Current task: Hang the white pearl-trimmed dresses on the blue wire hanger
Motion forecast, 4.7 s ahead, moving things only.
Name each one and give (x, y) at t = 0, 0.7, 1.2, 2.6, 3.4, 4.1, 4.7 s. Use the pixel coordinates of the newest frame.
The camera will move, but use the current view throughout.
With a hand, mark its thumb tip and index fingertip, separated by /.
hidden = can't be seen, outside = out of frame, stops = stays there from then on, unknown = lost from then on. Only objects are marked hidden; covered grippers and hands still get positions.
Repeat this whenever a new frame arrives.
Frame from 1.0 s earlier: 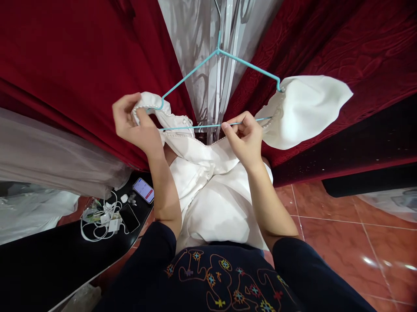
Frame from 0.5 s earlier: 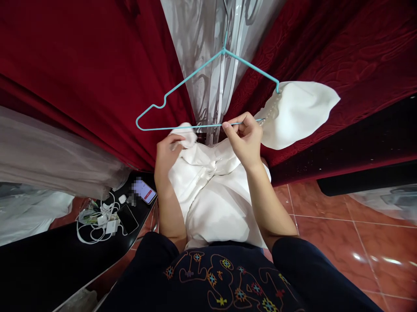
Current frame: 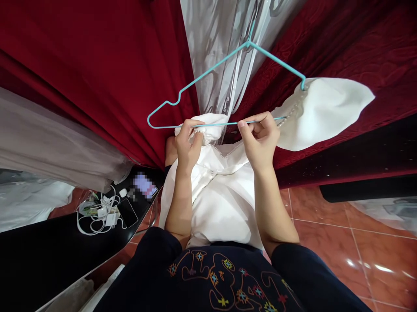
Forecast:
blue wire hanger: (249, 43) (251, 44) (248, 45) (251, 44) (246, 44) (244, 43) (238, 41)
left hand: (201, 132)/(202, 126) (200, 136)/(207, 130) (200, 131)/(205, 132) (173, 136)/(174, 132) (193, 91)/(189, 83) (194, 114)/(201, 131) (186, 109)/(191, 130)
right hand: (239, 123)/(244, 126) (306, 90)/(312, 75) (359, 98)/(353, 98) (253, 124)/(248, 121) (248, 127)/(244, 124) (258, 135)/(255, 128) (330, 109)/(360, 107)

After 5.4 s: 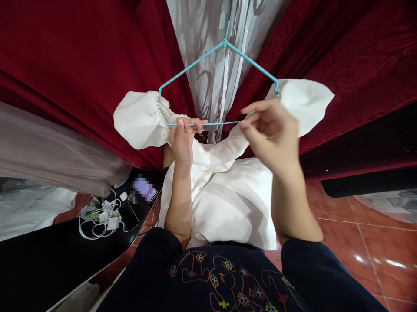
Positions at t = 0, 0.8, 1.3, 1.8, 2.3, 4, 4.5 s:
left hand: (177, 111)/(185, 131) (182, 115)/(172, 109) (126, 94)/(120, 91) (184, 142)/(186, 139) (202, 132)/(206, 124) (200, 134)/(205, 131) (204, 133)/(209, 130)
right hand: (239, 123)/(243, 118) (226, 120)/(235, 126) (228, 118)/(238, 127) (227, 118)/(236, 125) (230, 118)/(239, 125) (298, 109)/(293, 119) (253, 122)/(245, 118)

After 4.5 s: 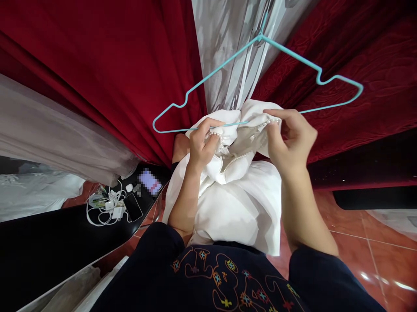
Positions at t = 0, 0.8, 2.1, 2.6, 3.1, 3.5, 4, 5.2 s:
blue wire hanger: (261, 37) (260, 34) (261, 37) (256, 35) (254, 36) (254, 35) (253, 37) (246, 35)
white pearl-trimmed dress: (223, 180) (223, 178) (225, 177) (224, 177) (224, 176) (224, 175) (227, 175) (233, 173)
left hand: (218, 130)/(223, 127) (156, 112)/(151, 110) (203, 119)/(212, 127) (197, 113)/(207, 129) (191, 109)/(201, 125) (193, 107)/(201, 125) (200, 116)/(203, 127) (187, 125)/(170, 106)
right hand: (272, 122)/(263, 118) (263, 127)/(255, 124) (266, 131)/(258, 124) unknown

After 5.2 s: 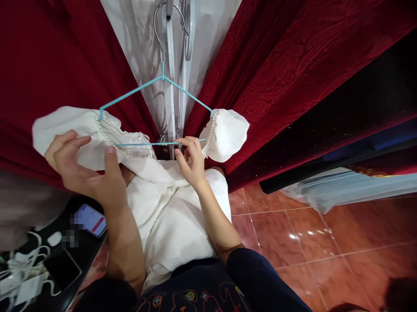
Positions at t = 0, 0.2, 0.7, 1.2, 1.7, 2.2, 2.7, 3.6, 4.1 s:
white pearl-trimmed dress: (177, 191) (175, 188) (175, 190) (168, 196) (166, 196) (173, 191) (170, 201) (170, 196) (171, 196)
left hand: (116, 153)/(90, 135) (115, 136)/(83, 107) (45, 146)/(43, 135) (130, 145)/(135, 142) (130, 145)/(133, 142) (129, 145)/(132, 142) (136, 144)/(137, 141) (62, 135)/(56, 121) (97, 119)/(98, 104)
right hand: (176, 150)/(173, 143) (178, 146)/(175, 145) (173, 146)/(175, 146) (174, 145)/(175, 145) (203, 134)/(226, 116) (264, 117)/(262, 115) (189, 150)/(186, 145) (190, 147)/(184, 145) (188, 147)/(183, 144)

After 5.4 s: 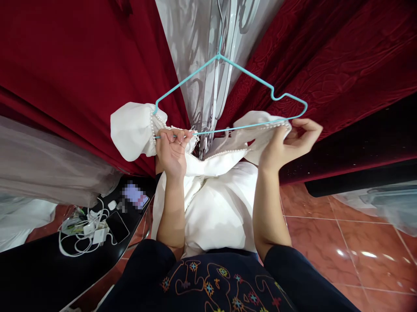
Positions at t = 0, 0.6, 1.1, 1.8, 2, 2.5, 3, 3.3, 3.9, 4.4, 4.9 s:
left hand: (165, 129)/(171, 143) (161, 126)/(166, 142) (160, 125)/(166, 141) (175, 136)/(182, 138) (160, 135)/(149, 130) (162, 128)/(154, 111) (108, 122)/(107, 110) (163, 138)/(158, 134) (179, 133)/(182, 132) (177, 132)/(180, 132) (181, 131)/(183, 133)
right hand: (286, 126)/(290, 126) (311, 107)/(328, 105) (259, 105)/(263, 111) (225, 131)/(224, 137) (225, 132)/(224, 137) (223, 131)/(227, 137) (222, 129)/(225, 136) (219, 130)/(223, 136) (253, 121)/(268, 106) (291, 94)/(294, 95) (262, 142)/(263, 138)

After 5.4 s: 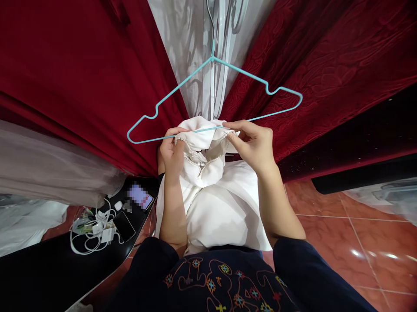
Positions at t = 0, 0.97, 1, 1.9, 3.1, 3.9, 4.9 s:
left hand: (183, 134)/(185, 133) (169, 108)/(155, 103) (172, 109)/(159, 103) (166, 127)/(171, 136) (195, 134)/(194, 133) (135, 123)/(134, 111) (190, 137)/(191, 133)
right hand: (225, 134)/(222, 128) (227, 130)/(227, 130) (228, 130)/(228, 130) (274, 132)/(297, 132) (216, 134)/(219, 131) (222, 127)/(221, 132) (216, 129)/(216, 133)

